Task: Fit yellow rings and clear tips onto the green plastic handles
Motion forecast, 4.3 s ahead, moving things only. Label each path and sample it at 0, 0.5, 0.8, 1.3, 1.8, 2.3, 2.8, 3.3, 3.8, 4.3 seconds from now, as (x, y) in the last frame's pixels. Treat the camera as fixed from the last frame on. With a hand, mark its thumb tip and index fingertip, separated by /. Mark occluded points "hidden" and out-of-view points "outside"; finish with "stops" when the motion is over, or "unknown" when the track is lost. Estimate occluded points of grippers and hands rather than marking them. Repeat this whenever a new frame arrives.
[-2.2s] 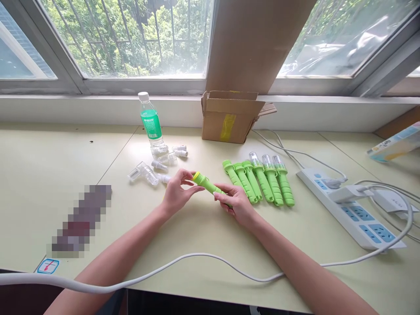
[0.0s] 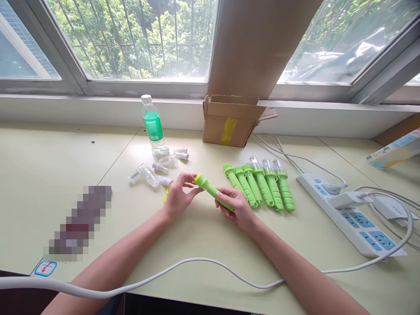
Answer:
green plastic handle: (215, 193) (216, 194) (216, 194) (215, 196) (216, 195) (217, 198) (218, 201) stops
yellow ring: (198, 179) (199, 178) (200, 178) (201, 178) (203, 179) (203, 181) stops
left hand: (203, 189)/(194, 182) (203, 189)/(196, 182) (204, 190)/(197, 185) (203, 189)/(198, 183) (205, 192)/(200, 186) stops
right hand: (218, 194)/(210, 193) (219, 192)/(211, 197) (215, 195)/(212, 193) (218, 192)/(216, 207) (213, 196)/(212, 195) (216, 193)/(212, 199) (218, 193)/(213, 203) (219, 192)/(214, 202) (215, 197)/(213, 196) (217, 195)/(210, 201)

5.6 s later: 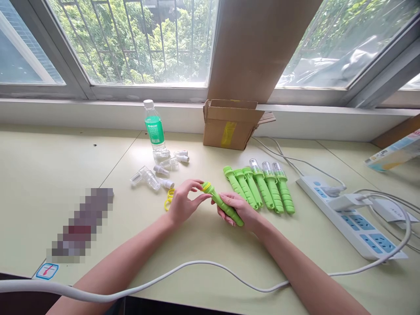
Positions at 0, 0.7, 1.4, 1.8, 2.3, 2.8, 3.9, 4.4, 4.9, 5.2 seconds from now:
left hand: (211, 197)/(203, 192) (207, 194)/(200, 185) (197, 183)/(195, 181) (197, 183)/(197, 181) (196, 182)/(197, 179) (196, 182)/(197, 180) (208, 195)/(203, 185) (205, 192)/(203, 187) stops

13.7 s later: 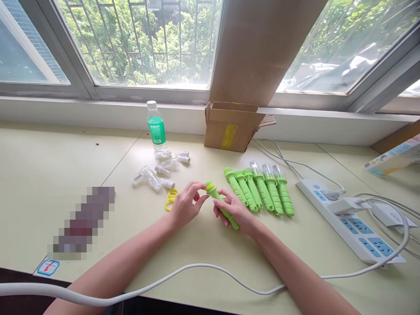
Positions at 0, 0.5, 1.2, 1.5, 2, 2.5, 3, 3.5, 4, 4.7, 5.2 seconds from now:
right hand: (215, 200)/(213, 198) (214, 196)/(211, 208) (212, 201)/(211, 203) (214, 197)/(207, 203) (212, 202)/(212, 198) (213, 199)/(212, 208) (214, 198)/(210, 206) (215, 197)/(210, 204) (215, 200)/(213, 204) (214, 198)/(208, 199) (213, 200)/(210, 203)

